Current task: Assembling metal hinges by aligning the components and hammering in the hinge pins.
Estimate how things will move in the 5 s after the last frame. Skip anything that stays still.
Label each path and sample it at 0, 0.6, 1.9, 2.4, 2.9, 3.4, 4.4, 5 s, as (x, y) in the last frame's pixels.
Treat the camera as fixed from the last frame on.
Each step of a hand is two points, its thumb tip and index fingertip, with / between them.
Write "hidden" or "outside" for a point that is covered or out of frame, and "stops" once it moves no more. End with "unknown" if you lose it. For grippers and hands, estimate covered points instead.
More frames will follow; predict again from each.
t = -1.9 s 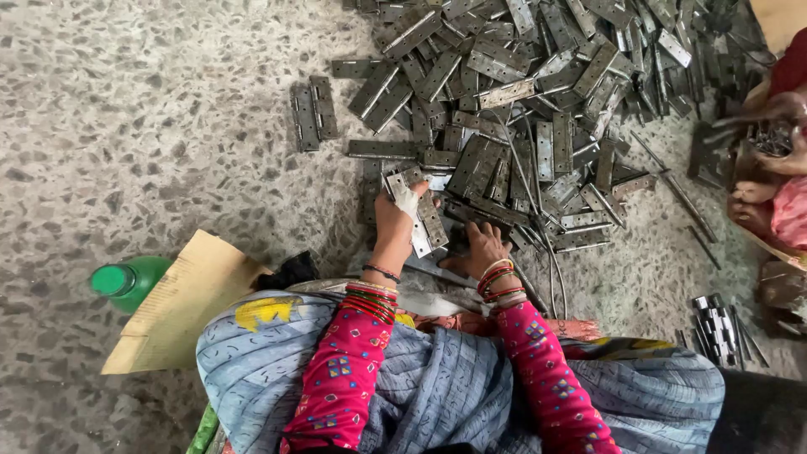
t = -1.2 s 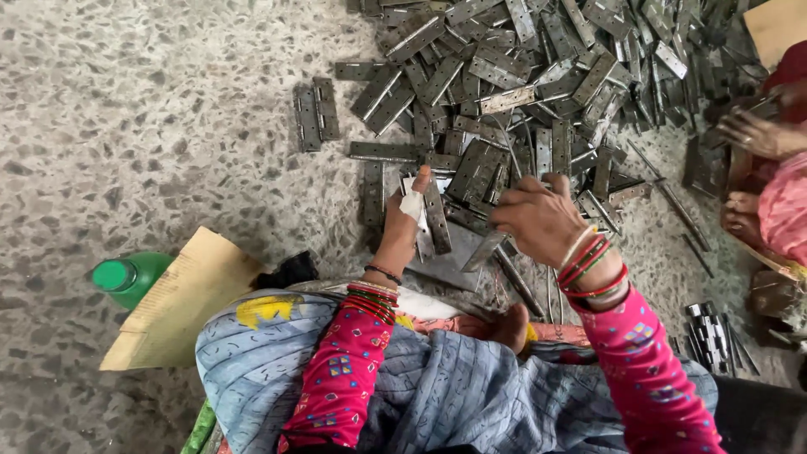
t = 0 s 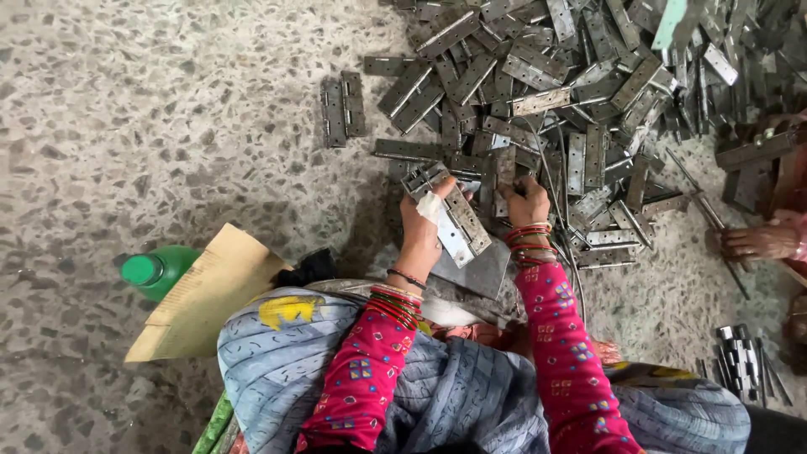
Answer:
bolt-shaped steel hammer: (554, 309) (554, 309) (554, 309) (537, 287) (527, 273) (521, 265) (601, 222) (576, 252)
stack of metal hinges: (448, 214) (449, 220) (434, 213) (443, 219) (454, 231) (480, 234) (489, 241) (487, 241)
single metal hinge: hidden (522, 194) (486, 261) (514, 244) (460, 238) hidden hidden hidden
left hand: (449, 181)/(443, 174) (454, 189)/(447, 181) (435, 182)/(420, 173) (437, 177)/(432, 178) (471, 207)/(462, 198) (500, 244)/(486, 225) (507, 252)/(497, 229) (502, 254)/(495, 235)
right hand: (503, 186)/(516, 185) (517, 215)/(534, 208) (483, 272)/(491, 255) (531, 249)/(528, 245) (493, 280)/(496, 258) (525, 287)/(534, 279) (591, 269)/(593, 263) (571, 296)/(575, 271)

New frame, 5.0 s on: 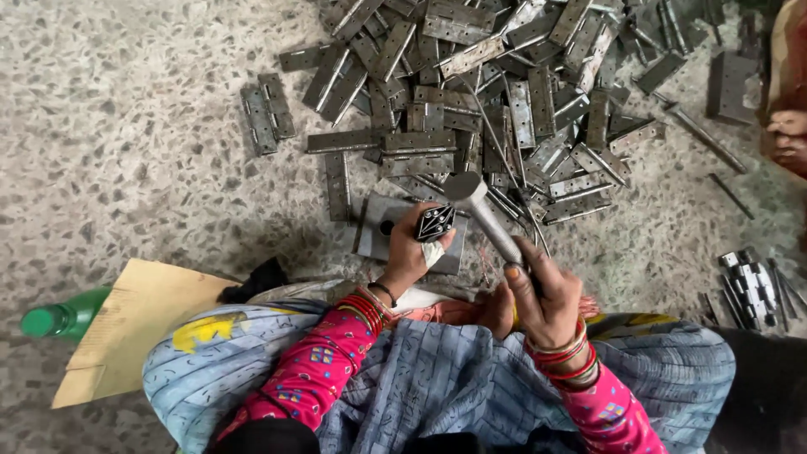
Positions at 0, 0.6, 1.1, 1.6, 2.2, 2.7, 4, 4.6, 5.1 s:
bolt-shaped steel hammer: (489, 224) (450, 225) (436, 235) (478, 210) (469, 221) (459, 222) (474, 253) stops
stack of metal hinges: (435, 223) (431, 228) (438, 220) (434, 221) (402, 222) (424, 228) hidden hidden hidden
left hand: (451, 234)/(443, 216) (450, 236)/(437, 214) (454, 231)/(439, 208) (455, 230)/(440, 213) (409, 200)/(401, 195) (410, 197)/(415, 199) unknown
right hand: (506, 268)/(509, 242) (484, 257)/(488, 234) (470, 269)/(474, 245) (490, 240)/(497, 231) (482, 250)/(495, 243) (465, 251)/(465, 252) (498, 227)/(501, 235) (519, 214)/(518, 218) (522, 209)/(524, 216)

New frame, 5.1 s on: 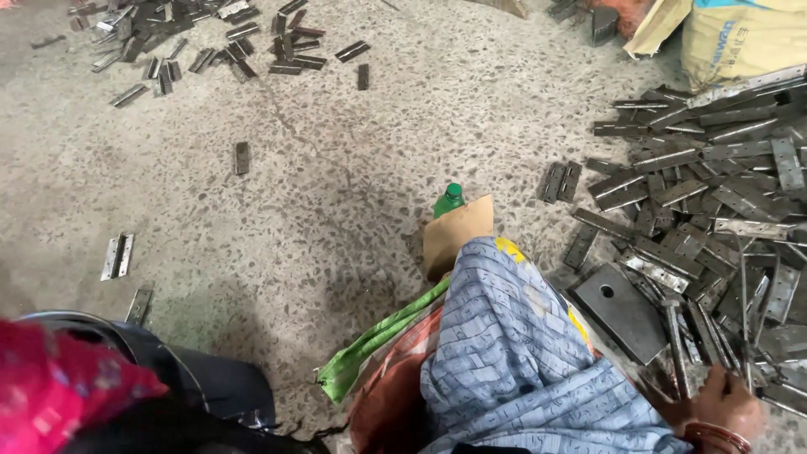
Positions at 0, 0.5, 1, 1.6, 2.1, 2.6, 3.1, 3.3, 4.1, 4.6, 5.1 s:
bolt-shaped steel hammer: (677, 351) (677, 351) (677, 351) (677, 351) (677, 351) (658, 344) (642, 339) (665, 335) (753, 377) stops
stack of metal hinges: hidden hidden hidden hidden (594, 243) (604, 280) (604, 273) (610, 263) (601, 257) stops
single metal hinge: hidden hidden hidden hidden hidden hidden hidden hidden (685, 377) (667, 320) (611, 340)
right hand: (719, 367)/(715, 381) (693, 370)/(697, 385) (681, 366)/(690, 379) (685, 388)/(695, 392) (685, 371)/(698, 369) (658, 320)/(665, 313) (638, 368)/(652, 375) (654, 364)/(667, 374) (667, 392)/(693, 398) (662, 339)/(680, 321) (610, 359)/(627, 336)

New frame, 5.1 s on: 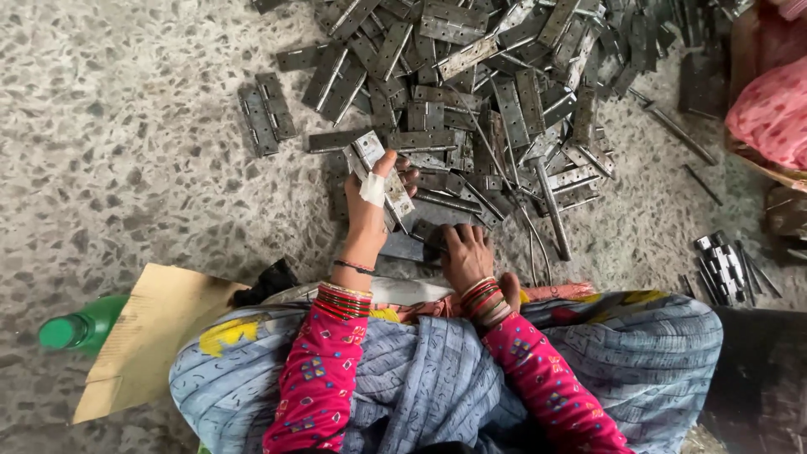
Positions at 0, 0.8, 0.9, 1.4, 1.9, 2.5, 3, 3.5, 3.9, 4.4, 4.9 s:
stack of metal hinges: (381, 180) (391, 186) (400, 196) (394, 191) (396, 191) (382, 190) (388, 191) (382, 188) (377, 186) (384, 182) (373, 183)
single metal hinge: (435, 237) (442, 177) (411, 200) hidden hidden hidden hidden hidden hidden hidden hidden
single metal hinge: hidden hidden hidden (450, 208) (445, 234) (437, 231) (461, 187) (392, 195) hidden hidden hidden
single metal hinge: hidden hidden hidden hidden hidden hidden hidden (425, 169) (414, 164) (410, 157) hidden
left hand: (390, 155)/(392, 155) (394, 158)/(401, 158) (397, 160)/(391, 167) (400, 168)/(401, 164) (402, 166)/(403, 163) (384, 163)/(384, 159) (390, 156)/(394, 161) (382, 158)/(386, 159) (376, 157)/(379, 158) (369, 149)/(371, 146) (386, 162)/(376, 162)
right hand: (444, 255)/(445, 225) (463, 181)/(468, 166) (459, 166)/(463, 157) (452, 223)/(463, 207) (444, 239)/(452, 227) (446, 254)/(450, 221) (474, 193)/(475, 185) (426, 180)/(432, 156) (422, 185)/(423, 168) (439, 176)/(439, 165) (427, 157)/(431, 124)

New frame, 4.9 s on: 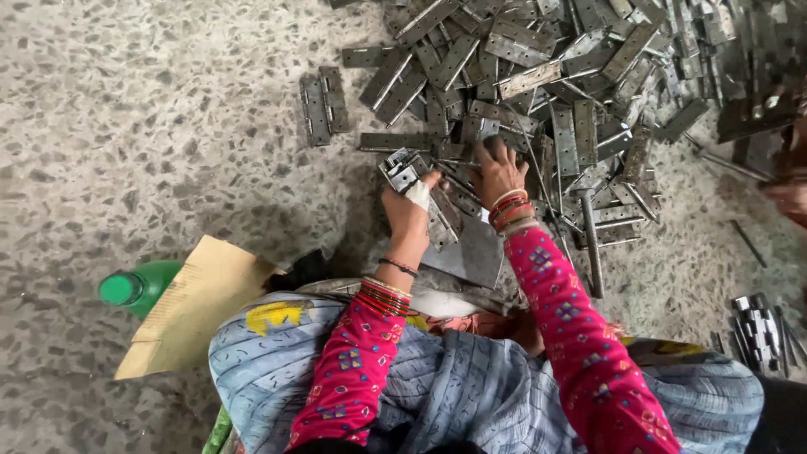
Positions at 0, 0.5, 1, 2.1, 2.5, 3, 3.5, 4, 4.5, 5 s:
stack of metal hinges: (419, 193) (420, 199) (419, 198) (421, 202) (421, 202) (418, 203) (416, 200) (428, 206) stops
single metal hinge: (492, 149) (454, 166) (459, 177) hidden hidden hidden hidden hidden hidden hidden
single metal hinge: hidden hidden hidden hidden (461, 182) (467, 180) (480, 232) (479, 192) (434, 205) hidden
right hand: (469, 175)/(479, 143) (463, 199)/(477, 177) (471, 202)/(481, 195) (452, 187)/(469, 170) (447, 197)/(465, 178) (471, 188)/(478, 181) (473, 256)/(480, 242) (502, 192)/(507, 189) (471, 199)/(482, 185) (467, 209)/(479, 201)

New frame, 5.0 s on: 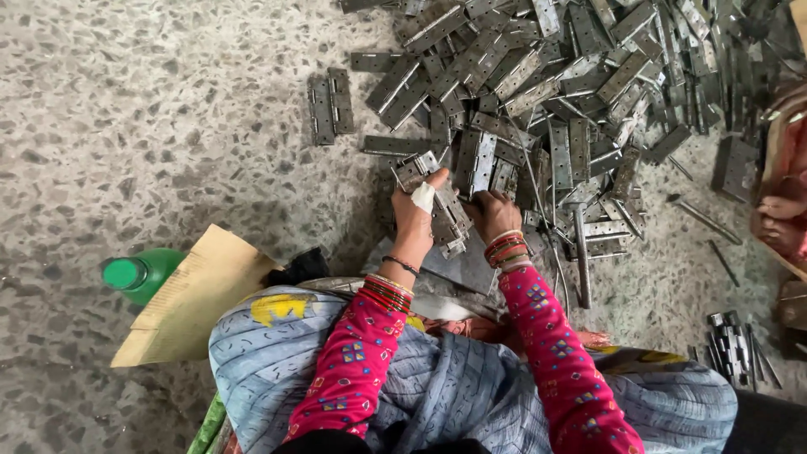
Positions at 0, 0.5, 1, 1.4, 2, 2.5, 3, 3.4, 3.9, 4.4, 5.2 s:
bolt-shaped steel hammer: (581, 256) (581, 256) (576, 233) (568, 231) (596, 195) (515, 225) (500, 231) (537, 219) (526, 224) (526, 223) (513, 233)
stack of metal hinges: (432, 203) (436, 199) (488, 211) (490, 228) (487, 226) (486, 223) (487, 226) (482, 234) (481, 235) (483, 232) (452, 222)
left hand: (443, 172)/(437, 169) (449, 174)/(446, 173) (508, 225)/(485, 192) (503, 242)/(488, 208) (503, 242)/(489, 208) (501, 245)/(490, 209) (502, 246)/(490, 211) (500, 249)/(486, 213) (501, 247)/(484, 213) (502, 248)/(486, 212) (465, 215)/(452, 201)
right hand: (466, 210)/(478, 202) (474, 208)/(477, 197) (556, 262)/(566, 251) (564, 266)/(573, 263) (590, 231)/(590, 241) (520, 265)/(528, 253) (516, 269)/(523, 257) (544, 265)/(547, 253) (533, 262)/(538, 260) (526, 258)/(535, 263) (504, 264)/(517, 262)

